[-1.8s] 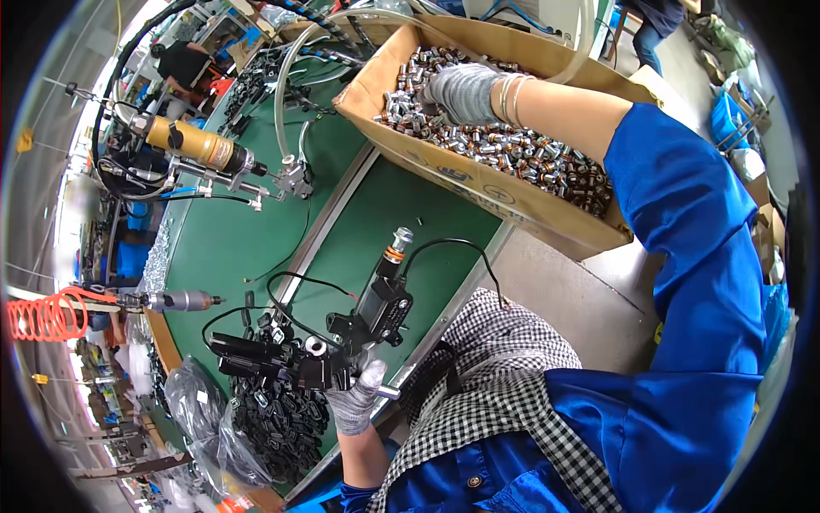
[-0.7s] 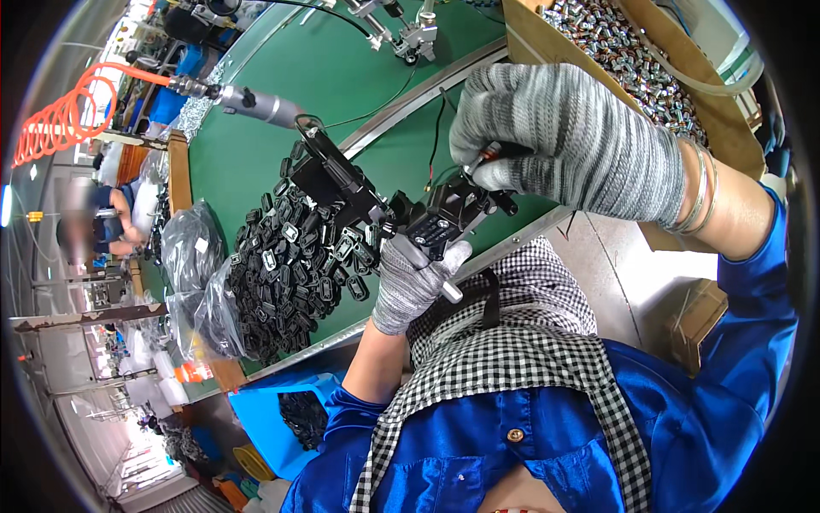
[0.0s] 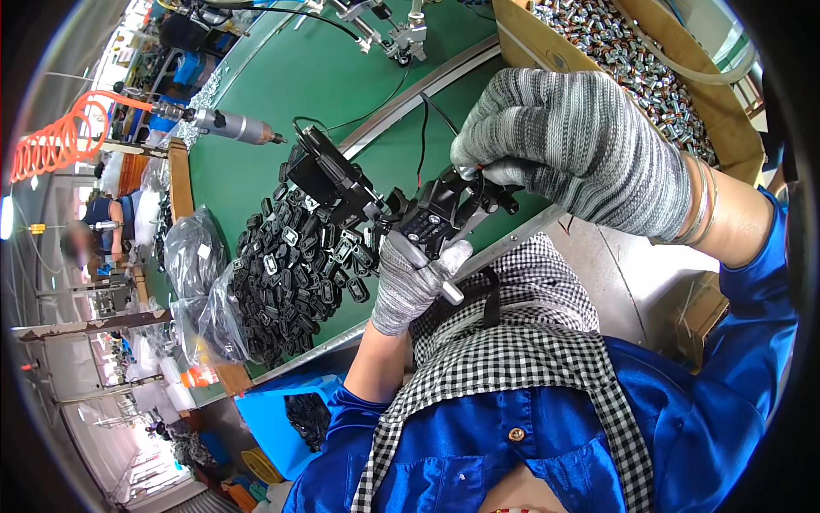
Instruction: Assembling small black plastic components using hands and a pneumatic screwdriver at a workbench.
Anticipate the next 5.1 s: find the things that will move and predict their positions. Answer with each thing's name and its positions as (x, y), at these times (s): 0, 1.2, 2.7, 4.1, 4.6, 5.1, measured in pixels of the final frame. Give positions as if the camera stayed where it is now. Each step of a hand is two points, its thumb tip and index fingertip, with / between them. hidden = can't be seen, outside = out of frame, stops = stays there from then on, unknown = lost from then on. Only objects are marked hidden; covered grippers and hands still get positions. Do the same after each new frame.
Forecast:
bunch of black brake lever assemblies: (395, 212) (371, 216) (425, 200) (469, 237) (471, 236) (467, 228)
silver adjuster bolt with orange ring: (469, 171) (499, 177) (509, 166) (550, 248) (547, 239) (537, 230)
silver adjuster bolt with orange ring: hidden hidden (486, 34) (489, 145) (487, 158) (473, 150)
left hand: (467, 245)/(454, 217) (462, 238)/(435, 214) (460, 242)/(436, 249) (466, 292)/(451, 284) (454, 290)/(440, 270) (453, 279)/(437, 267)
right hand: (495, 177)/(475, 151) (493, 139)/(513, 157) (506, 29)/(488, 27) (503, 145)/(492, 122) (471, 132)/(494, 128) (482, 141)/(499, 138)

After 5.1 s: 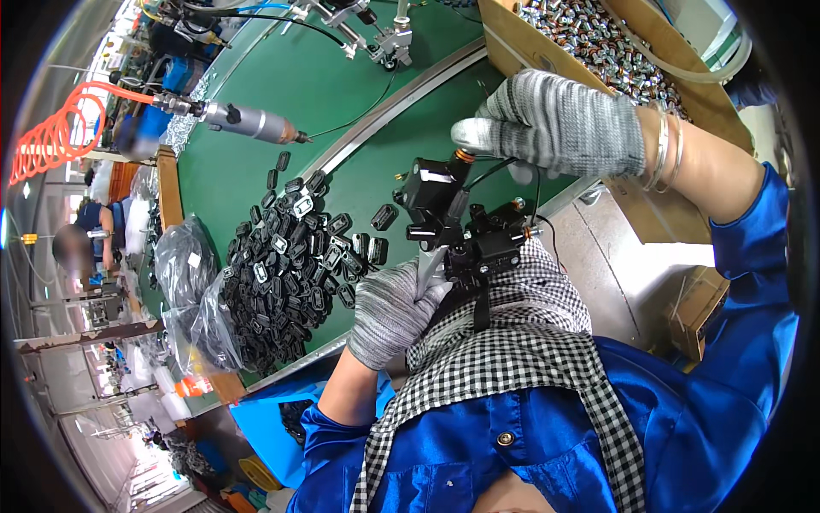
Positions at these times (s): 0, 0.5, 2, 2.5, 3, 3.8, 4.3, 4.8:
bunch of black brake lever assemblies: (459, 231) (424, 220) (206, 146) stops
silver adjuster bolt with orange ring: (530, 232) (499, 206) hidden hidden hidden hidden hidden hidden
silver adjuster bolt with orange ring: (465, 154) (410, 132) hidden hidden hidden hidden hidden hidden
left hand: (446, 285)/(429, 273) (418, 284)/(399, 266) (145, 147)/(134, 146) (391, 29)/(382, 38) outside outside (357, 44)/(353, 39) (344, 116)/(340, 112)
right hand: (475, 144)/(492, 140) (410, 102)/(422, 83) (494, 201)/(500, 191) (479, 204)/(488, 197) (477, 225)/(483, 215) (474, 235)/(481, 218) (486, 203)/(495, 195) (482, 205)/(490, 197)

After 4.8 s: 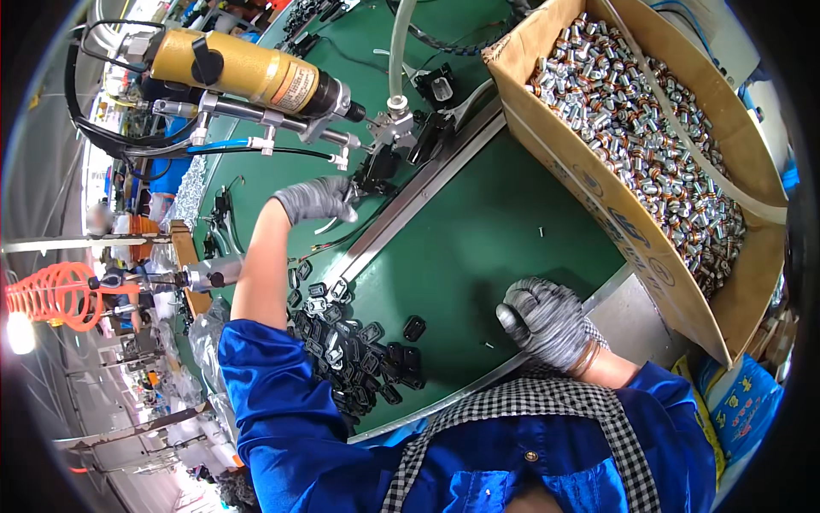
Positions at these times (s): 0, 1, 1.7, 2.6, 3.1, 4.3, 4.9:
black brake assembly with silver lever: (436, 131) (436, 131) (403, 195) (514, 308) (480, 273) (501, 294) (501, 294)
black brake assembly with silver lever: (434, 85) (380, 66) (379, 162) (402, 273) (435, 247) (448, 236) (462, 231)
black brake assembly with silver lever: (373, 173) (372, 112) (364, 150) (366, 266) (401, 248) (363, 272) (417, 232)
left hand: (354, 210)/(348, 200) (387, 92)/(384, 97) (389, 168)/(377, 164) (407, 305)/(390, 288) (398, 278)/(397, 268) (345, 277)/(384, 276) (411, 255)/(395, 236)
right hand: (504, 314)/(512, 302) (504, 315)/(510, 302) (498, 309)/(506, 298) (525, 266)/(516, 271) (514, 261)/(510, 206) (464, 215)/(444, 196) (475, 215)/(459, 192)

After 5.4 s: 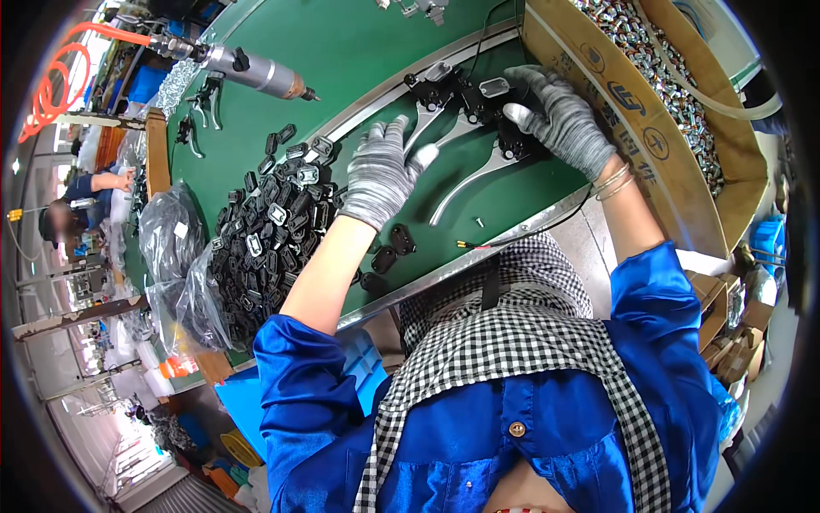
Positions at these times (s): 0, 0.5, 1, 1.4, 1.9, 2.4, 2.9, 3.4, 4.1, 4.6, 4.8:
black plastic reservoir cap: hidden hidden hidden (353, 178) (324, 191) (351, 166) (399, 148) (415, 136) (430, 79) (430, 86) (433, 78)
black rubber gasket: hidden hidden hidden hidden (234, 255) (332, 179) (387, 155) (409, 143) hidden hidden hidden
left hand: (427, 148)/(399, 119) (373, 221)/(348, 198) (372, 248)/(346, 236) (249, 278)/(238, 278) (241, 262)/(235, 258) (347, 165)/(336, 146) (382, 162)/(381, 141) (402, 148)/(397, 127) (419, 142)/(403, 124) (422, 145)/(409, 129) (423, 140)/(411, 125)
right hand: (507, 107)/(507, 74) (470, 117)/(467, 85) (363, 190)/(345, 170) (375, 179)/(359, 161) (347, 178)/(326, 167) (381, 146)/(371, 146) (418, 151)/(412, 128) (449, 108)/(440, 104) (430, 69)/(433, 64) stops

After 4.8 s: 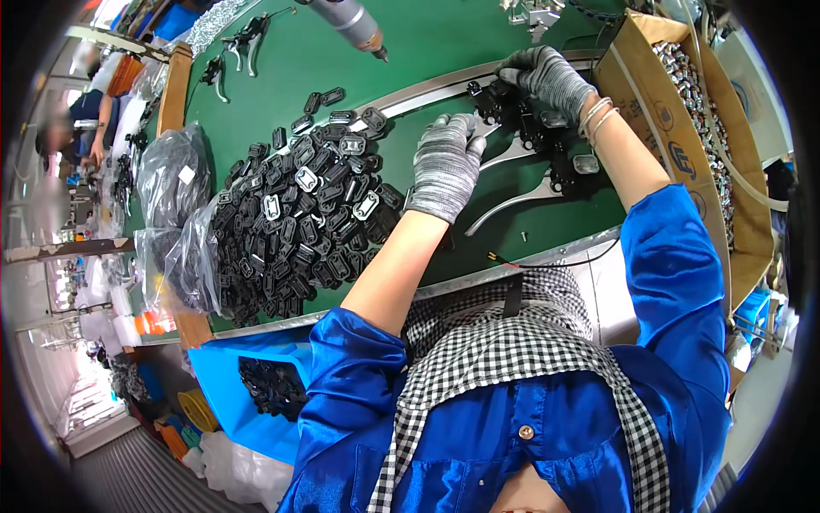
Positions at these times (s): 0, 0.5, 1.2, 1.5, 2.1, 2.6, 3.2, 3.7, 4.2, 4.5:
black plastic reservoir cap: hidden hidden (377, 114) (365, 127) (420, 155) (471, 137) (509, 155) (531, 155) (525, 159) (555, 119)
black rubber gasket: hidden hidden hidden (248, 218) (387, 164) (442, 145) (495, 159) (520, 157) hidden hidden
left hand: (477, 141)/(469, 123) (473, 140)/(465, 124) (307, 204)/(301, 195) (249, 226)/(240, 217) (403, 158)/(396, 138) (462, 150)/(459, 126) (485, 150)/(488, 131) (508, 147)/(512, 128) (509, 158)/(504, 132) (481, 159)/(473, 134)
right hand: (499, 76)/(497, 71) (500, 76)/(497, 68) (380, 117)/(378, 97) (370, 121)/(361, 112) (439, 142)/(428, 141) (497, 137)/(484, 129) (529, 174)/(525, 143) (546, 139)/(535, 141) (528, 165)/(530, 136) (557, 98)/(555, 92)

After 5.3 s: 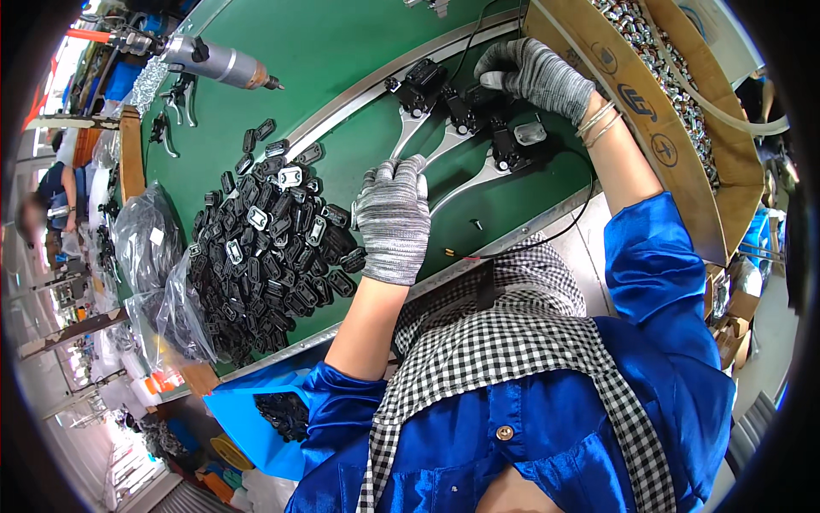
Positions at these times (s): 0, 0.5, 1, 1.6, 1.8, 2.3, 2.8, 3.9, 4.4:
black plastic reservoir cap: hidden hidden hidden (338, 145) (314, 189) (371, 153) (411, 157) (503, 161) (529, 130)
black rubber gasket: hidden hidden hidden hidden (213, 250) (362, 165) (392, 169) (495, 162) hidden
left hand: (416, 179)/(415, 163) (423, 182)/(417, 163) (279, 280)/(270, 273) (212, 254)/(201, 252) (221, 242)/(213, 237) (358, 174)/(354, 152) (398, 176)/(386, 149) (496, 179)/(481, 134) (493, 176)/(481, 143)
right hand: (482, 78)/(481, 71) (456, 71)/(452, 57) (328, 150)/(319, 134) (346, 147)/(337, 131) (313, 187)/(311, 180) (374, 134)/(359, 146) (427, 167)/(423, 148) (522, 171)/(522, 146) (538, 119)/(544, 113)

